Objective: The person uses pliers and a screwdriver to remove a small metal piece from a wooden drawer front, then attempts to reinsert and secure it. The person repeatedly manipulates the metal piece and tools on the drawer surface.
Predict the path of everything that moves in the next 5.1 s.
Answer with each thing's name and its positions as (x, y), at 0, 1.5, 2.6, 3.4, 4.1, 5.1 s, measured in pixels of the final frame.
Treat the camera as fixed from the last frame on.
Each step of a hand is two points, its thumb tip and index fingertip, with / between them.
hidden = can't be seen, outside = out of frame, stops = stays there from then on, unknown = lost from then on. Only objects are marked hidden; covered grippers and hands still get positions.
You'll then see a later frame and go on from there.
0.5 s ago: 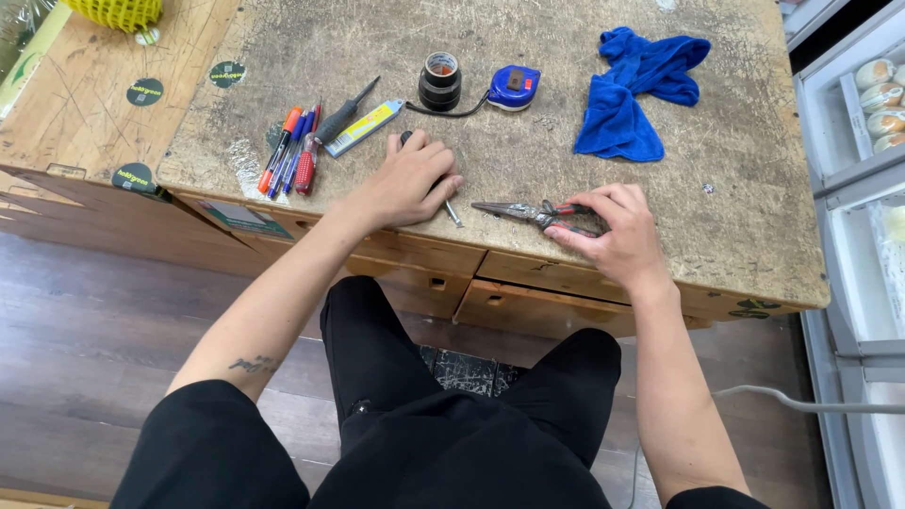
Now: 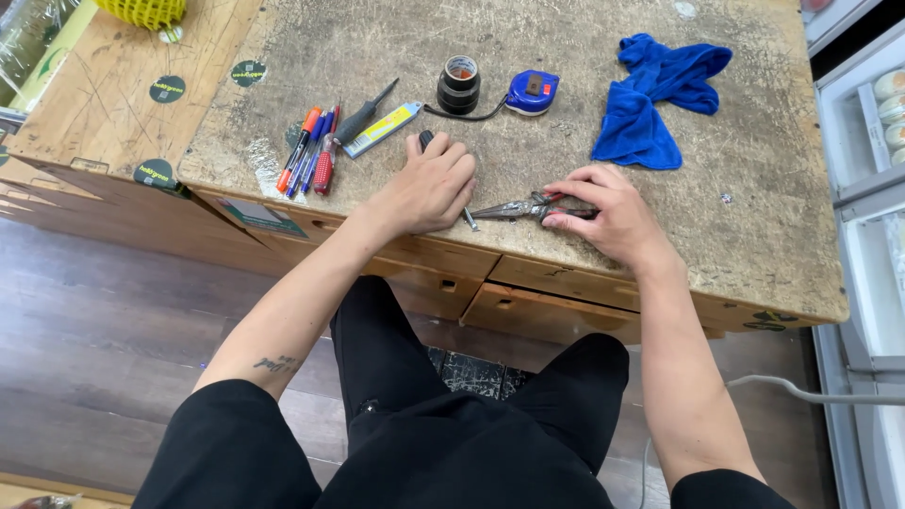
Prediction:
red-handled needle-nose pliers: (537, 208) (559, 256) (519, 181) (517, 172) (521, 185) (523, 175)
black-handled screwdriver with silver shaft: (447, 177) (438, 149) (447, 135) stops
left hand: (473, 184)/(460, 182) (460, 154)/(453, 157) (513, 195)/(514, 162) (512, 177)/(511, 147) (508, 218)/(518, 178) (509, 205)/(517, 173)
right hand: (543, 221)/(546, 191) (547, 281)/(548, 284) (534, 173)/(538, 93) (513, 173)/(526, 110) (531, 105)/(540, 145) (525, 100)/(534, 140)

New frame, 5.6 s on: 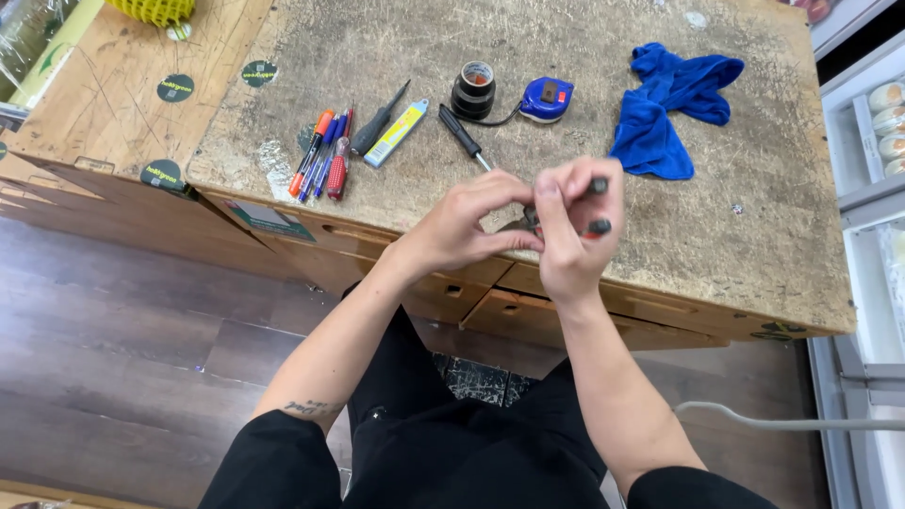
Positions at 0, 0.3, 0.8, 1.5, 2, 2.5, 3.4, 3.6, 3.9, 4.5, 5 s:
red-handled needle-nose pliers: (552, 215) (565, 293) (539, 313) (544, 295) (545, 293) (534, 301) (525, 311) (523, 309) (512, 304) (548, 317) (630, 314)
small metal piece: hidden hidden hidden hidden hidden hidden hidden hidden hidden (533, 237) (608, 145)
left hand: (539, 243)/(548, 203) (545, 293)/(555, 260) (536, 342)/(549, 305) (531, 312)/(556, 295) (545, 323)/(552, 318) (544, 340)/(543, 314) (530, 331)/(535, 320) (528, 333)/(530, 328) (517, 336)/(520, 329) (535, 236)/(539, 227) (600, 151)/(602, 148)
right hand: (552, 176)/(574, 192) (552, 276)/(573, 316) (546, 348)/(544, 340) (551, 310)/(529, 322) (554, 314)/(570, 344) (538, 309)/(573, 352) (528, 320)/(552, 362) (524, 327)/(545, 365) (516, 322)/(528, 363) (555, 342)/(563, 384) (631, 341)/(643, 385)

